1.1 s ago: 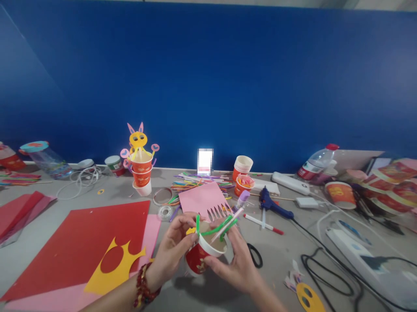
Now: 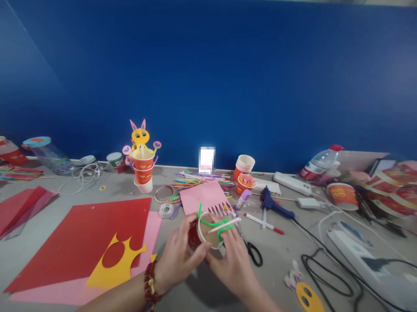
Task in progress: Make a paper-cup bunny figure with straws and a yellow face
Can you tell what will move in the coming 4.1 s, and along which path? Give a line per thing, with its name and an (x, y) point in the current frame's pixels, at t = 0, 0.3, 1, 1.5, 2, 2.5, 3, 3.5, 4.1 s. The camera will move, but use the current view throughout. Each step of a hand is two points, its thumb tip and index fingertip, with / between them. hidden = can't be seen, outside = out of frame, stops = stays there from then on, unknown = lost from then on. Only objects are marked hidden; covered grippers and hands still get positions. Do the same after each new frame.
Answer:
red paper cup with green straws: (207, 234) (203, 232) (199, 233) stops
left hand: (204, 242)/(201, 216) (195, 230)/(197, 211) (205, 237)/(201, 213) (208, 251)/(201, 213) (206, 248)/(199, 212) (202, 242)/(197, 211) (202, 243)/(199, 213) stops
right hand: (205, 244)/(211, 219) (216, 247)/(214, 221) (215, 249)/(211, 238) (215, 252)/(211, 248) (214, 255)/(213, 250) (273, 209)/(267, 200) (276, 208)/(269, 195) (281, 206)/(274, 193) (286, 211)/(280, 205)

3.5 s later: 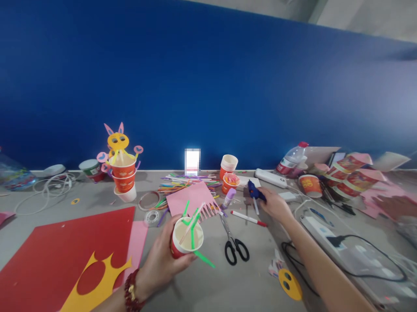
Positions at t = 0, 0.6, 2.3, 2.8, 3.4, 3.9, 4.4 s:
blue hot glue gun: (255, 192) (260, 200) hidden (239, 266) (240, 266) (240, 267) (242, 269)
left hand: (189, 250)/(185, 218) (188, 251)/(184, 218) (196, 255)/(187, 217) stops
right hand: (263, 200)/(256, 189) (267, 205)/(261, 199) unknown

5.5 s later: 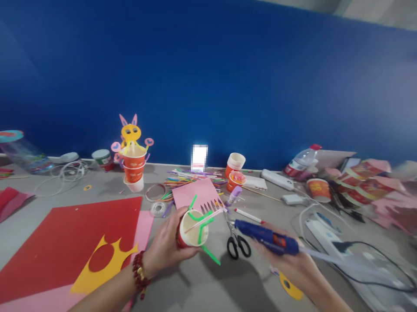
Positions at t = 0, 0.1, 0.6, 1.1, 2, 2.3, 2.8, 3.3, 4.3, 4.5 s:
blue hot glue gun: (267, 237) (292, 214) (268, 185) (262, 184) (260, 180) (263, 193) (263, 200) (260, 196) (262, 200) (262, 200)
white marker with red cap: (250, 216) (250, 216) (250, 216) (250, 216) (250, 216) (250, 216) (250, 216) (250, 216) (248, 219) (250, 231)
white paper card: (255, 183) (255, 183) (255, 183) (256, 187) (258, 194) stops
right hand: (260, 233)/(265, 238) (274, 216)/(281, 231) (263, 187)/(265, 184) (257, 186)/(258, 182) (255, 183)/(256, 180) (261, 197)/(263, 192) (265, 207)/(263, 199) (262, 204)/(261, 195) (254, 222)/(249, 220) (260, 234)/(254, 232)

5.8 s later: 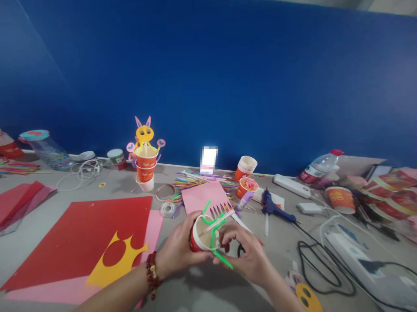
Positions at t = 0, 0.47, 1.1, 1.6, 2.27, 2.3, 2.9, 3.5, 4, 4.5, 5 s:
red paper cup with green straws: (204, 235) (204, 236) (204, 236) (204, 237) (204, 237) (204, 238) (202, 259) (209, 275) (210, 271) stops
left hand: (211, 254)/(204, 215) (211, 255)/(204, 216) (209, 255)/(203, 217) (207, 254)/(203, 217) (209, 257)/(203, 219) (209, 257)/(203, 219) (195, 257)/(220, 246) (200, 271)/(230, 280) (203, 262)/(224, 280) (201, 259)/(223, 273) (201, 259)/(224, 278)
right hand: (213, 259)/(224, 250) (213, 260)/(224, 251) (216, 255)/(220, 249) (216, 256)/(220, 253) (215, 256)/(219, 251) (215, 256)/(219, 251) (246, 244)/(237, 230) (231, 255)/(220, 235) (226, 257)/(218, 253) (227, 254)/(219, 249) (229, 253)/(218, 249)

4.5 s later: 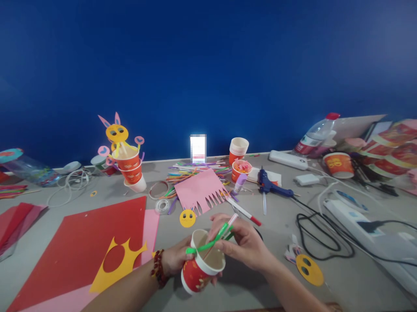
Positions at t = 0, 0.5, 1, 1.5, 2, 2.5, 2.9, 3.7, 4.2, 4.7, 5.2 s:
red paper cup with green straws: (203, 263) (203, 265) (203, 265) (202, 266) (203, 265) (200, 248) (200, 247) (200, 253) (202, 255) (203, 253) (202, 251)
left hand: (192, 255)/(219, 262) (191, 256)/(219, 268) (191, 257)/(220, 267) (191, 257)/(220, 268) (192, 256)/(219, 271) (198, 278)/(216, 235) (198, 291)/(209, 229) (193, 311)/(208, 231) outside/(211, 235) (199, 309)/(213, 233) (195, 303)/(210, 231)
right hand: (216, 247)/(210, 242) (218, 246)/(208, 242) (219, 246)/(208, 238) (215, 248)/(208, 244) (216, 251)/(207, 239) (207, 281)/(205, 268) (208, 272)/(208, 274) (208, 280)/(202, 280) (213, 263)/(209, 272) (211, 258)/(210, 271) (212, 265)/(208, 269)

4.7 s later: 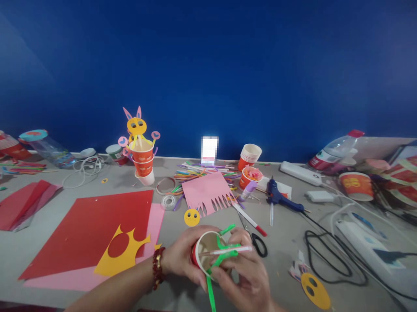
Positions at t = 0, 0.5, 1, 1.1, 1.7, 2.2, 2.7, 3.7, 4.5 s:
red paper cup with green straws: (209, 254) (208, 251) (208, 249) (209, 250) (207, 248) (207, 249) (198, 257) stops
left hand: (202, 308)/(219, 236) (198, 301)/(216, 233) (198, 298)/(214, 231) (198, 297)/(213, 230) (198, 298)/(211, 229) (200, 292)/(211, 228) (184, 224)/(220, 245) (186, 227)/(222, 245) (186, 226)/(224, 244)
right hand: (218, 260)/(216, 272) (219, 267)/(215, 270) (208, 267)/(213, 273) (208, 266)/(213, 272) (212, 266)/(212, 271) (211, 268)/(210, 266) (237, 257)/(238, 235) (216, 271)/(210, 227) (216, 270)/(210, 225)

